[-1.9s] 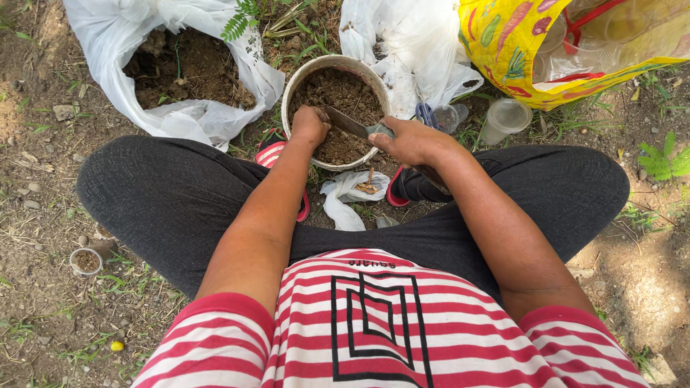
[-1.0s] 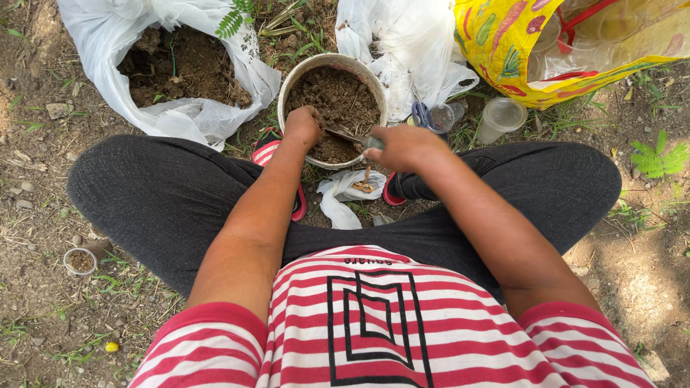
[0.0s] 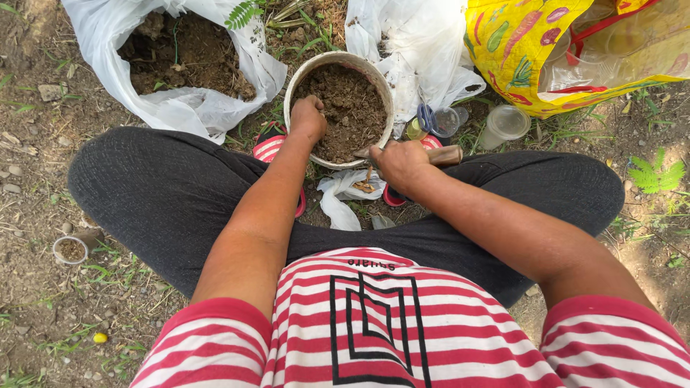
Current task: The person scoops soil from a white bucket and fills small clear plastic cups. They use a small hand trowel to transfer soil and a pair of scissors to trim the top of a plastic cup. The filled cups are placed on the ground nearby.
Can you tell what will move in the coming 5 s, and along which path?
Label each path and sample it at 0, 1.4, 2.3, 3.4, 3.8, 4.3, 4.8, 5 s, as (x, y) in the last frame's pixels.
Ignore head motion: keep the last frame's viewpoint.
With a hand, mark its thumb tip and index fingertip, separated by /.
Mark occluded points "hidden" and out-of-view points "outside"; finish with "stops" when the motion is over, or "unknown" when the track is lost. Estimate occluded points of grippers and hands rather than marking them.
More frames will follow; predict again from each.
metal-bladed hand trowel with wooden handle: (403, 155) (380, 148) (381, 126) (412, 120) (383, 116) (404, 130) (397, 132) (396, 132)
left hand: (318, 121)/(318, 112) (324, 109)/(324, 97) (322, 105)/(319, 99) (340, 107)/(336, 97) (278, 104)/(270, 93) (334, 112)/(312, 74) (351, 91)/(344, 79) (358, 88)/(349, 82)
right hand: (380, 171)/(379, 153) (373, 154)/(388, 136) (373, 131)/(388, 117) (406, 122)/(420, 113) (376, 121)/(388, 110) (400, 119)/(414, 122) (393, 129)/(396, 131) (390, 132)/(394, 128)

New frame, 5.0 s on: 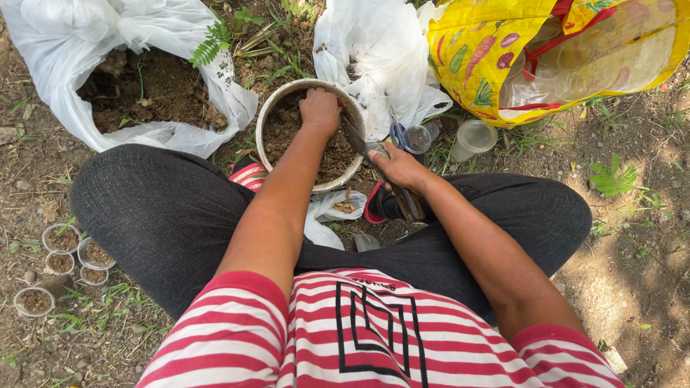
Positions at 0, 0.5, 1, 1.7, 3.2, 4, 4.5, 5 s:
metal-bladed hand trowel with wooden handle: (375, 152) (368, 149) (351, 138) (338, 156) (345, 144) (362, 141) (360, 158) (377, 164)
left hand: (337, 109)/(328, 104) (311, 102)/(308, 98) (278, 103)/(277, 102) (287, 117)/(280, 107) (293, 129)/(288, 117) (305, 148)/(289, 122) (300, 139)/(295, 123) (289, 139)/(284, 110)
right hand: (369, 153)/(374, 148) (363, 155)/(374, 140) (344, 144)/(359, 130) (330, 167)/(342, 147) (339, 145)/(357, 136) (355, 142)/(369, 138) (351, 156)/(360, 154) (360, 182)/(357, 167)

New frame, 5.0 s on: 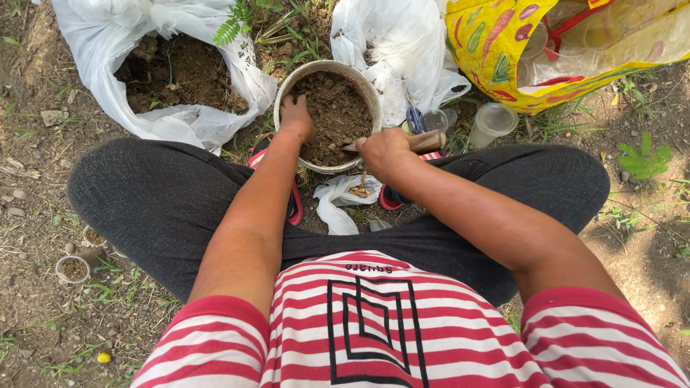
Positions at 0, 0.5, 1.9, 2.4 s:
metal-bladed hand trowel with wooden handle: (392, 144) (389, 150) (375, 127) (379, 113)
left hand: (305, 123)/(300, 94) (312, 117)/(309, 103) (313, 101)/(310, 100) (317, 91)/(319, 85)
right hand: (375, 162)/(373, 147) (370, 160)/(373, 135) (366, 133)/(378, 117) (370, 117)/(383, 104)

